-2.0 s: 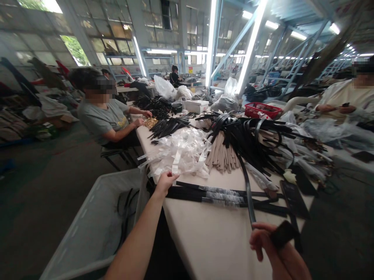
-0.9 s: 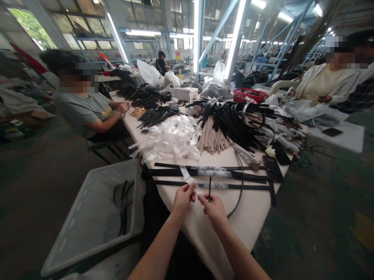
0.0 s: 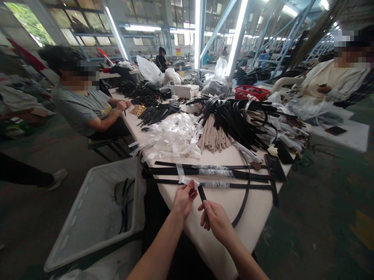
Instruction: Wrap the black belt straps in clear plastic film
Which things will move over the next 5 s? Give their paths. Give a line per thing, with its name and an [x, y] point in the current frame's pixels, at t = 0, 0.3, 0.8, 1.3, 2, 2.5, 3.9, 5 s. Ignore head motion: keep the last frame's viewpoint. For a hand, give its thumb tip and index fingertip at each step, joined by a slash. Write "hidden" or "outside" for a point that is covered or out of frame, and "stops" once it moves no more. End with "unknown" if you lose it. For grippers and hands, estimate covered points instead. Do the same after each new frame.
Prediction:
black belt strap: [238, 217] [240, 217] [240, 214] [216, 211] [220, 209] [225, 200] [195, 202] [192, 196]
clear plastic sleeve: [183, 177] [186, 177] [185, 179] [181, 176] [183, 180] [169, 202] [175, 197] [192, 196]
left hand: [193, 182]/[193, 184] [201, 190]/[201, 198] [197, 192]/[199, 203] [196, 193]/[198, 206] [213, 206]/[216, 223] [221, 200]/[219, 191] [223, 217]/[218, 209] [152, 198]/[156, 196]
right hand: [204, 200]/[199, 212] [203, 197]/[199, 209] [205, 200]/[205, 213] [215, 213]/[218, 222] [220, 210]/[221, 221] [233, 205]/[235, 215] unknown

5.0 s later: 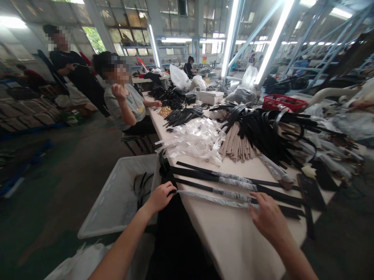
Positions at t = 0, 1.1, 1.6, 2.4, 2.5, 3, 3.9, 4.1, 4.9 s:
black belt strap: [213, 200] [224, 178] [227, 187] [227, 181] [226, 186] [154, 191] hidden hidden hidden
clear plastic sleeve: [213, 200] [242, 183] [228, 187] [234, 182] [235, 188] [161, 185] hidden hidden hidden
bundle of film-wrapped black straps: [231, 181] [231, 181] [231, 181] [229, 181] [230, 187] [162, 188] [138, 196] stops
clear plastic sleeve: hidden hidden hidden hidden hidden hidden hidden [168, 152] [198, 161]
left hand: [175, 193]/[179, 192] [177, 166]/[182, 160] [260, 197]/[261, 194] [215, 185]/[219, 172] [209, 187]/[212, 180] [117, 228]/[121, 223] [167, 153]/[166, 158] [172, 153]/[169, 156] [217, 178]/[208, 174]
right hand: [249, 206]/[246, 196] [280, 196]/[271, 187] [273, 199]/[264, 178] [260, 196]/[253, 179] [259, 195]/[251, 187] [181, 167]/[178, 168] [183, 156]/[184, 160] [193, 163]/[193, 168] [263, 152]/[268, 153]

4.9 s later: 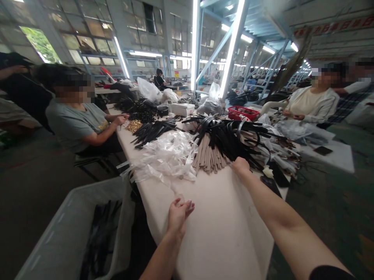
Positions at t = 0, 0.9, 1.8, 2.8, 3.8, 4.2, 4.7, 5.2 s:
black belt strap: hidden [231, 152] [240, 223] [249, 233] [252, 239] [256, 242] [248, 243] [229, 238]
clear plastic sleeve: [169, 184] [178, 194] [181, 197] [184, 196] [183, 197] [181, 199] [176, 205] [172, 206]
left hand: [190, 201]/[181, 198] [199, 214]/[199, 219] [199, 212]/[199, 220] [199, 212]/[197, 217] [202, 217]/[202, 225] [202, 217]/[201, 226] [202, 224]/[203, 232] [205, 228]/[207, 237]
right hand: [233, 163]/[237, 163] [237, 159]/[237, 159] [201, 219]/[201, 220] [204, 224]/[199, 228] [201, 220]/[203, 226] [210, 233]/[213, 243] [220, 240]/[223, 252] [220, 237]/[221, 248]

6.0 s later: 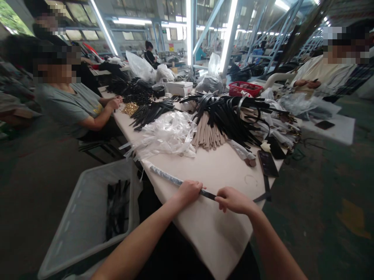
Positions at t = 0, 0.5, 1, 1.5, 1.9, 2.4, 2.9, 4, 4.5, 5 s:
black belt strap: [212, 196] [210, 194] [206, 193] [206, 192] [201, 188] [195, 192] [197, 177] [204, 175] stops
clear plastic sleeve: [167, 177] [166, 183] [174, 185] [185, 189] [196, 188] [189, 192] [208, 177] [211, 175] stops
black belt strap: hidden hidden hidden hidden hidden hidden hidden [227, 124] [227, 166] [235, 206]
clear plastic sleeve: hidden hidden hidden hidden hidden hidden hidden hidden [181, 145] [187, 165]
left hand: [204, 190]/[200, 192] [200, 191]/[199, 191] [204, 195]/[204, 193] [205, 196]/[205, 192] [156, 175]/[154, 174] [131, 187]/[129, 195] [143, 171]/[142, 173] [177, 152]/[178, 151] [175, 150]/[175, 152] [187, 174]/[188, 175]
right hand: [216, 200]/[219, 207] [220, 200]/[222, 207] [217, 196]/[221, 204] [223, 198]/[228, 205] [234, 189]/[233, 187] [147, 192]/[149, 189] [228, 184]/[221, 171] [237, 135]/[238, 135] [238, 179]/[236, 177] [203, 180]/[200, 185]

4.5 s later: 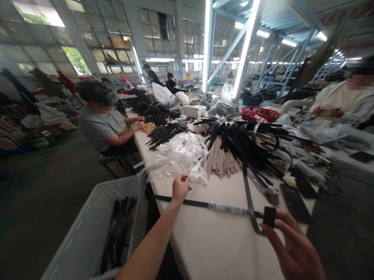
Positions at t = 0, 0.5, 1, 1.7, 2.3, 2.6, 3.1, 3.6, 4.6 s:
black belt strap: [251, 208] [264, 268] outside outside outside outside outside outside hidden
clear plastic sleeve: [196, 171] [203, 199] [199, 237] [202, 216] [201, 207] [184, 199] [189, 207] [184, 202] [195, 207]
left hand: [190, 177]/[190, 178] [203, 210]/[204, 212] [191, 244]/[188, 246] [159, 198]/[153, 198] [179, 189]/[178, 190] [216, 227]/[219, 229] [212, 220]/[214, 226] [218, 225]/[218, 231] [221, 231]/[221, 236]
right hand: [266, 231]/[263, 225] [222, 222]/[217, 225] [233, 223]/[233, 226] [252, 226]/[251, 229] [232, 229]/[232, 229] [224, 230]/[221, 230] [226, 241]/[224, 232] [224, 233]/[223, 234] unknown

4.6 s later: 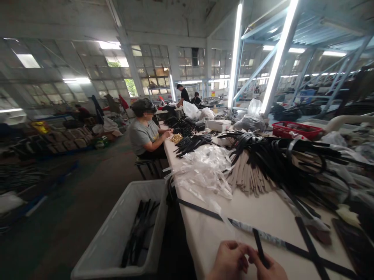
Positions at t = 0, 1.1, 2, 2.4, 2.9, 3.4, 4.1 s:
black belt strap: hidden outside outside outside outside [261, 262] [259, 267]
clear plastic sleeve: [217, 212] [211, 204] [213, 206] [208, 206] [216, 218] [203, 218] [205, 220]
left hand: [246, 241]/[245, 248] [232, 222]/[234, 225] [228, 226]/[227, 230] [228, 232]/[230, 244] [242, 260]/[237, 249] [248, 250]/[244, 252] [253, 253]/[249, 254]

